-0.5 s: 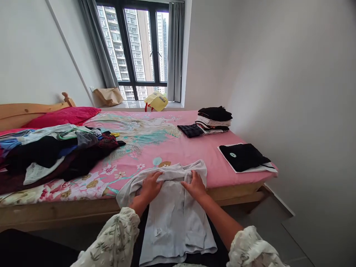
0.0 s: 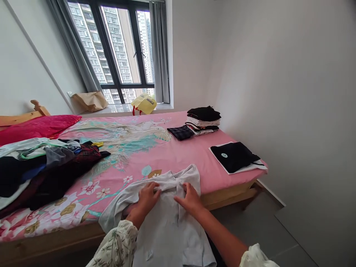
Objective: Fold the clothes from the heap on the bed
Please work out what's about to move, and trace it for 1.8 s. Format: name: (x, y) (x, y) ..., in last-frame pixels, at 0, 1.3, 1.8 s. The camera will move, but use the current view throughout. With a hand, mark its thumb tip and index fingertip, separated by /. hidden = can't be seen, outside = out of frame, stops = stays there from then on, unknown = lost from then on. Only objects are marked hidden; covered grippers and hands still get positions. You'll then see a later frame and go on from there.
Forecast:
white long-sleeved shirt: (167, 215) (160, 254) outside
right hand: (181, 195)/(185, 187) (184, 259)/outside (193, 254)/(196, 262)

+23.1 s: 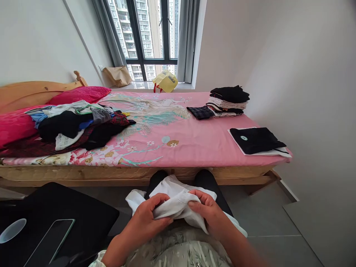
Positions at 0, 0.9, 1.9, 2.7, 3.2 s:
white long-sleeved shirt: (179, 202) (183, 204) (187, 207) (189, 206) (190, 205)
left hand: (169, 216)/(170, 207) (168, 207)/(169, 197) (180, 212)/(182, 205) (178, 213)/(175, 214) (181, 206)/(185, 209)
right hand: (188, 203)/(185, 204) (197, 202)/(185, 201) (196, 203)/(185, 204) (197, 197)/(194, 210) (190, 229)/(179, 214)

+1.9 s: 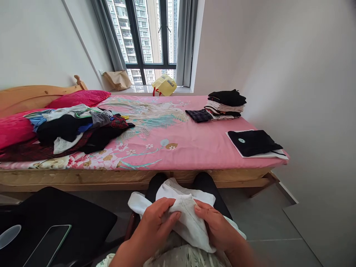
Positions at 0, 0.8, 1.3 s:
left hand: (178, 215)/(180, 208) (176, 216)/(173, 217) (179, 209)/(183, 212)
right hand: (194, 206)/(184, 206) (195, 200)/(192, 213) (188, 231)/(177, 217)

